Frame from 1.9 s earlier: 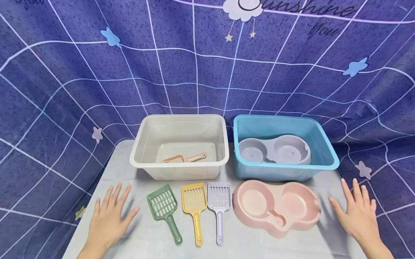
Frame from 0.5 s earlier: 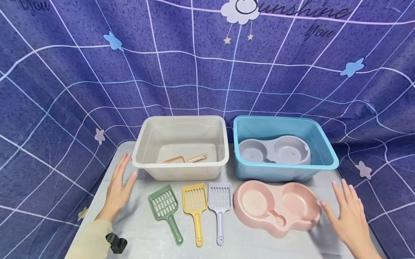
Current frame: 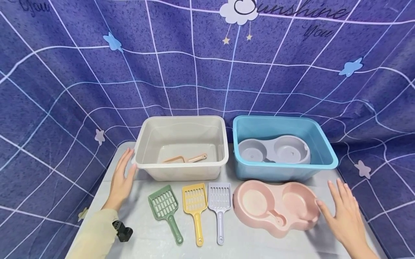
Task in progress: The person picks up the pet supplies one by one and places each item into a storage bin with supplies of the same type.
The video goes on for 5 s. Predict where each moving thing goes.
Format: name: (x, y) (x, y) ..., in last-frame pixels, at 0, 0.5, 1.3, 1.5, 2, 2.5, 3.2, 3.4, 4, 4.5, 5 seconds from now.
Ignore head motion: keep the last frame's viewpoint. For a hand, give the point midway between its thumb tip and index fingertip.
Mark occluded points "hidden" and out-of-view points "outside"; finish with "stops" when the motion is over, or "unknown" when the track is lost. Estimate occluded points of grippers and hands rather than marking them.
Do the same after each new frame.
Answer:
right hand: (320, 191) (317, 191) (309, 195) (305, 197) (293, 203) (271, 205) (249, 204) (244, 205) (230, 212) (222, 218) (222, 220)

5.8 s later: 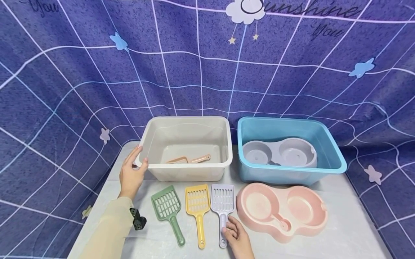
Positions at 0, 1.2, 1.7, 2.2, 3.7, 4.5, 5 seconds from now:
lavender litter scoop: (223, 208) (223, 207) (224, 206) (224, 206) (223, 204) (221, 196) (220, 187)
right hand: (222, 223) (220, 221) (222, 219) (223, 220) (223, 224) (221, 215) (220, 204)

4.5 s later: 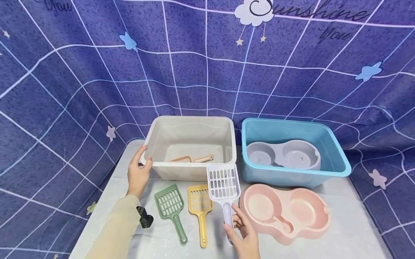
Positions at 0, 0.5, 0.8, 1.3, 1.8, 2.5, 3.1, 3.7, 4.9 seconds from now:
lavender litter scoop: (225, 196) (224, 187) (222, 180) (220, 172) (218, 166) (216, 151) (214, 142) (215, 133) (212, 126)
right hand: (225, 214) (224, 203) (221, 196) (218, 188) (217, 180) (215, 166) (214, 153) (215, 145) (211, 135)

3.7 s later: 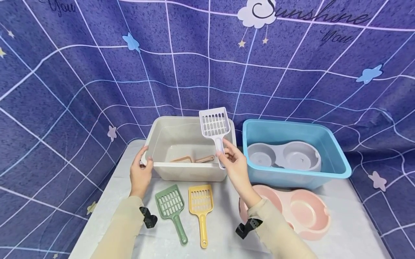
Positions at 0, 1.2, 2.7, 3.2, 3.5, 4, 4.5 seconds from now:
lavender litter scoop: (217, 134) (213, 127) (203, 157) stops
right hand: (216, 145) (213, 135) (211, 140) (214, 141) (215, 143) (215, 151) (215, 160)

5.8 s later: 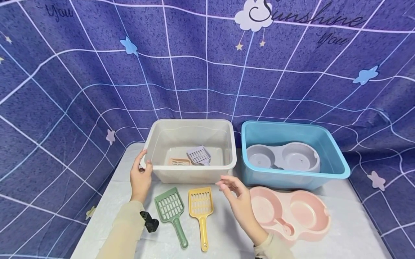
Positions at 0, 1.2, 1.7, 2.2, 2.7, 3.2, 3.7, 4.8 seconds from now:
right hand: (217, 181) (215, 200) (213, 207) (209, 215) (206, 223) (205, 227) (202, 228) (197, 227)

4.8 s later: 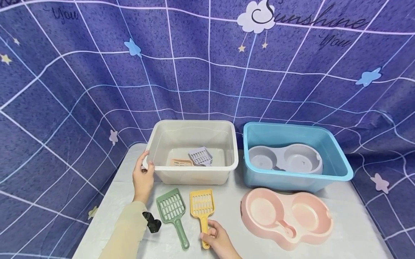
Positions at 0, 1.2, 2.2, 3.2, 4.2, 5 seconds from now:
right hand: (199, 228) (199, 232) (204, 231) (207, 233) (203, 233) (206, 228)

